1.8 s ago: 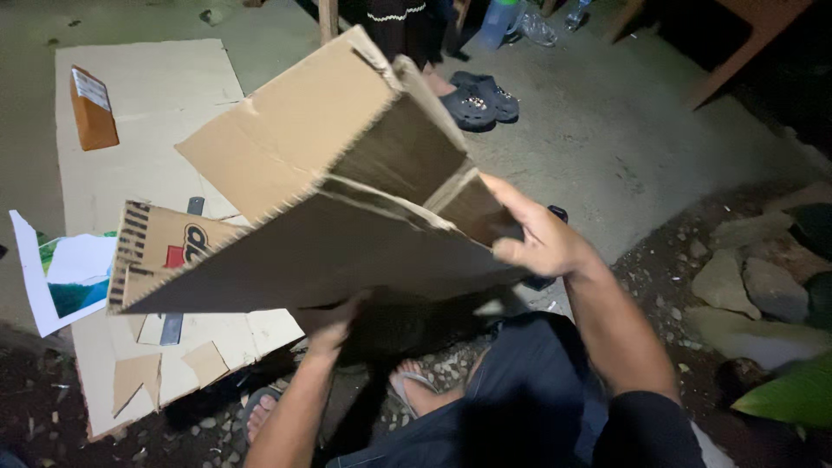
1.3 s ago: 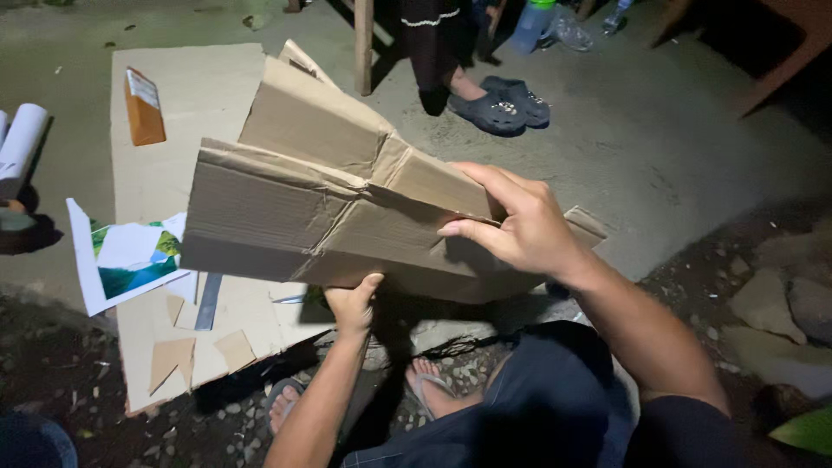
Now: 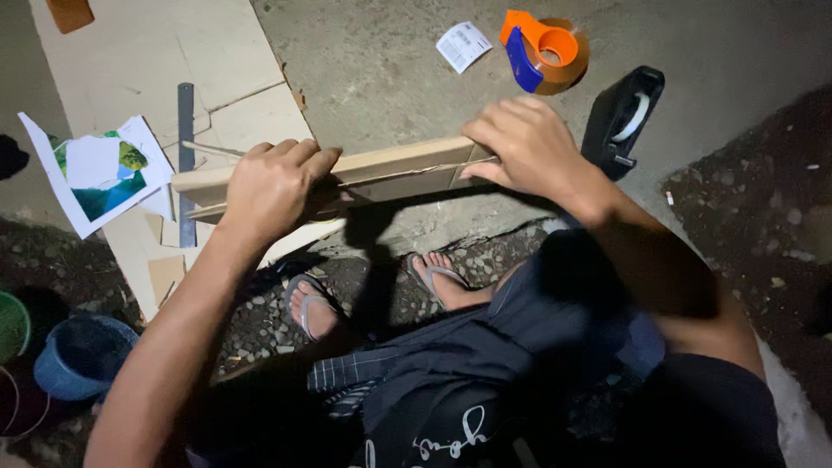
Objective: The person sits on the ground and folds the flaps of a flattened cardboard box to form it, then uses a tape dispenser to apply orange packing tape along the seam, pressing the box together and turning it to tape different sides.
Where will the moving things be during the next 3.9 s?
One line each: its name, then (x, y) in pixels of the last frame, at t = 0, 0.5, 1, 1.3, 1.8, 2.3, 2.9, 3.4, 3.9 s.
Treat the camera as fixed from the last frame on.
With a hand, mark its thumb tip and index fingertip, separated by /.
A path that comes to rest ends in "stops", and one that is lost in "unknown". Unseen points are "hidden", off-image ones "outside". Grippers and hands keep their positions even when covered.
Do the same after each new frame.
folded brown cardboard box: (383, 175) (365, 177) (372, 158) (373, 49) (391, 186) (427, 184) (467, 187) (368, 151) (340, 187)
left hand: (325, 182)/(330, 153) (330, 193)/(323, 157) (366, 159)/(370, 138) (287, 131)/(277, 81) (284, 237)/(279, 183) (313, 207)/(301, 175) (320, 213)/(320, 184) (296, 230)/(288, 181) (320, 268)/(320, 216)
right hand: (463, 179)/(470, 133) (434, 178)/(434, 144) (436, 158)/(437, 117) (586, 89)/(684, 25) (450, 149)/(445, 69) (427, 108)/(424, 60) (464, 90)/(459, 57) (564, 58)/(567, 41) (472, 267)/(470, 244)

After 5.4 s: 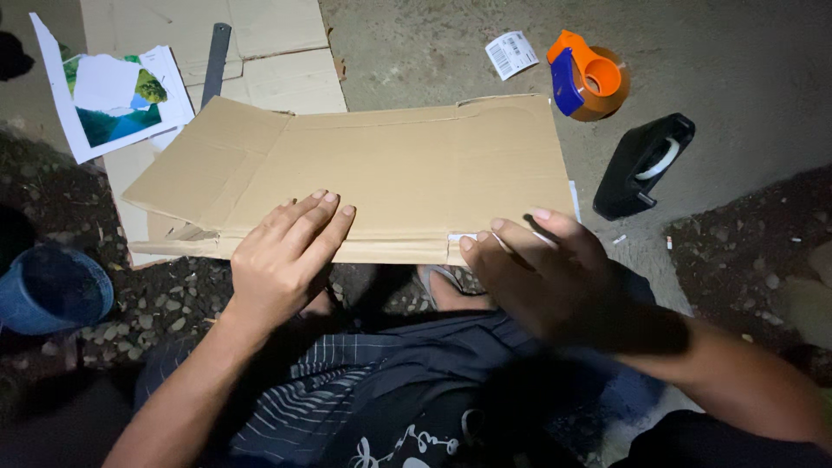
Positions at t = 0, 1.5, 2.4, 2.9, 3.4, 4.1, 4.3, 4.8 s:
folded brown cardboard box: (377, 175) (390, 37) (382, 46) (381, 131) (394, 130) (394, 136) (389, 131) (410, 83)
left hand: (330, 247)/(347, 205) (314, 148)/(306, 119) (298, 79)/(294, 44) (374, 127)/(382, 107) (335, 119)/(348, 103) (346, 153)/(368, 109) (360, 146)/(398, 104) (345, 168)/(323, 103)
right hand: (460, 283)/(469, 247) (489, 127)/(468, 105) (421, 127)/(426, 102) (415, 156)/(419, 92) (432, 153)/(453, 104) (423, 154)/(437, 98) (429, 151)/(458, 89) (437, 140)/(474, 100)

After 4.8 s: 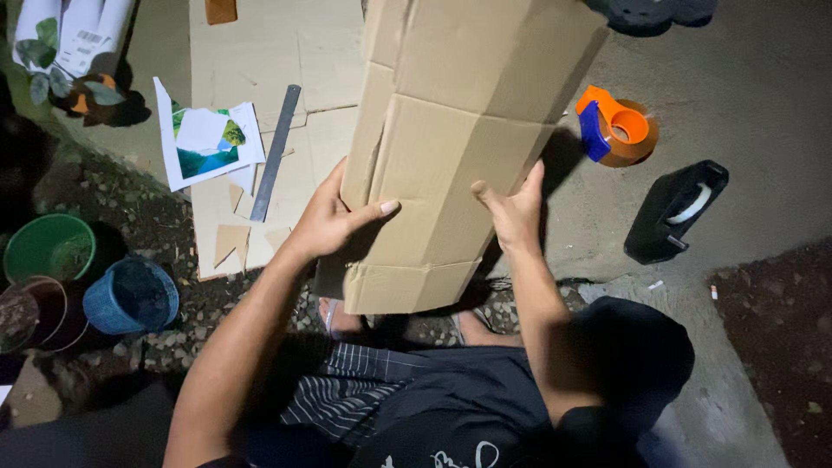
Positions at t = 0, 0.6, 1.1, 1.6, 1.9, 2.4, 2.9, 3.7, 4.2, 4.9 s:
folded brown cardboard box: (455, 137) (472, 136) (473, 147) (432, 203) (446, 207) (441, 206) (443, 203) (445, 193) (442, 194) (438, 200)
left hand: (393, 208)/(378, 152) (414, 211)/(392, 156) (400, 213)/(414, 145) (408, 207)/(425, 182) (418, 209)/(425, 195) (385, 212)/(382, 198) (420, 202)/(411, 189) (428, 193)/(425, 175) (419, 191)/(421, 177) (421, 199)/(420, 184)
right hand: (477, 187)/(515, 151) (478, 185)/(534, 148) (472, 208)/(571, 179) (440, 228)/(444, 191) (454, 214)/(459, 190) (462, 217)/(469, 190) (456, 209)/(463, 184) (460, 193)/(464, 171) (453, 193)/(460, 173) (447, 185)/(458, 178)

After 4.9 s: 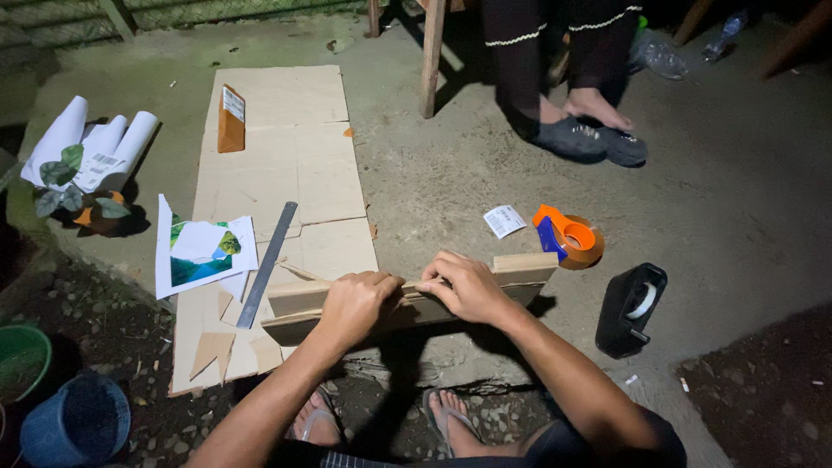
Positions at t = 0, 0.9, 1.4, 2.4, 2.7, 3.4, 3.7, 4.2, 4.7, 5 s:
folded brown cardboard box: (413, 299) (415, 299) (415, 298) (411, 307) (418, 326) (406, 340) (404, 340) (408, 328) (424, 316) (422, 314)
left hand: (398, 299)/(397, 285) (392, 298)/(397, 280) (389, 294)/(397, 280) (392, 305)/(398, 290) (385, 335)/(396, 315) (361, 359)/(377, 335) (360, 359)/(372, 336) (384, 343)/(389, 320) (362, 341)/(356, 319) (351, 334)/(347, 322)
right hand: (421, 286)/(430, 279) (451, 283)/(458, 275) (462, 282)/(473, 270) (471, 293)/(483, 280) (514, 317)/(529, 272) (504, 338)/(500, 317) (499, 337)/(494, 326) (455, 358)/(456, 309) (438, 336)/(440, 314) (438, 333)/(442, 311)

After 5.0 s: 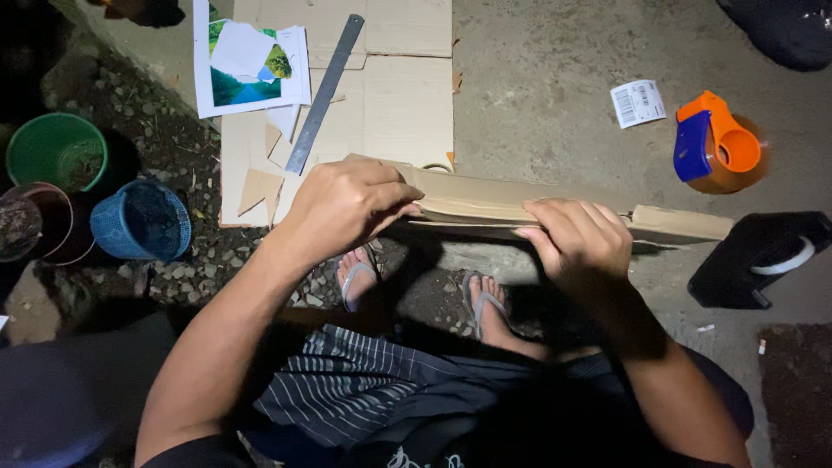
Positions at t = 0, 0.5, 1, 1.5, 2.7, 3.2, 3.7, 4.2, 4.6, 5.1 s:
folded brown cardboard box: (507, 205) (502, 205) (503, 202) (503, 202) (509, 212) (546, 130) (531, 61) (493, 168) (513, 185) (551, 188)
left hand: (416, 210)/(412, 194) (397, 195)/(416, 181) (378, 199)/(401, 175) (388, 203)/(402, 180) (488, 224)/(482, 198) (466, 181)/(456, 131) (420, 141)/(419, 112) (414, 149)/(436, 109) (427, 162)/(444, 117) (439, 161)/(458, 118)
right hand: (518, 231)/(532, 206) (515, 226)/(530, 203) (515, 221)/(526, 195) (516, 226)/(528, 198) (516, 222)/(529, 198) (557, 219)/(671, 216) (518, 155)/(598, 108) (563, 151)/(630, 114) (569, 152)/(623, 115) (568, 132)/(606, 94)

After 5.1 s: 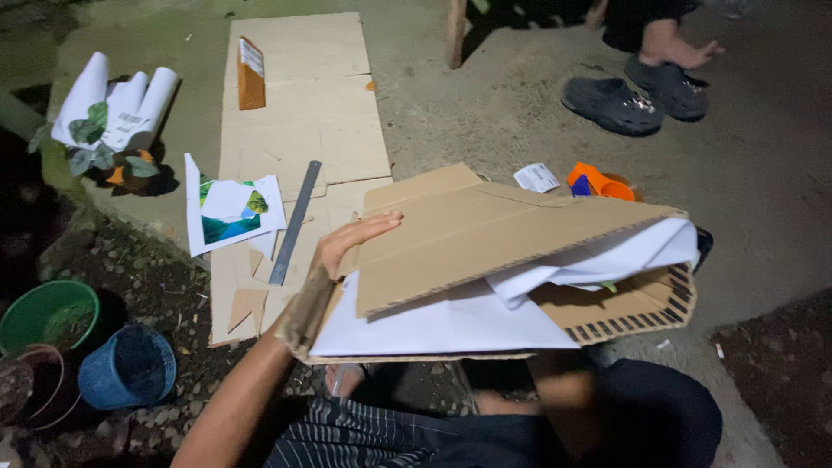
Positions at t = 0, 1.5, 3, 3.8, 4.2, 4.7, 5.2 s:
folded brown cardboard box: (481, 260) (430, 268) (477, 288) (391, 252) (381, 260) (405, 273) (363, 253)
left hand: (385, 256)/(393, 222) (391, 266)/(420, 243) (413, 320)/(403, 266) (362, 268)/(371, 232) (370, 268)/(387, 258) (370, 263)/(391, 248) (325, 253)/(357, 224)
right hand: (483, 217)/(501, 186) (474, 297)/(483, 299) (608, 262)/(578, 236) (533, 277)/(526, 271) (555, 255)/(550, 248) (534, 229)/(523, 221) (584, 237)/(605, 218)

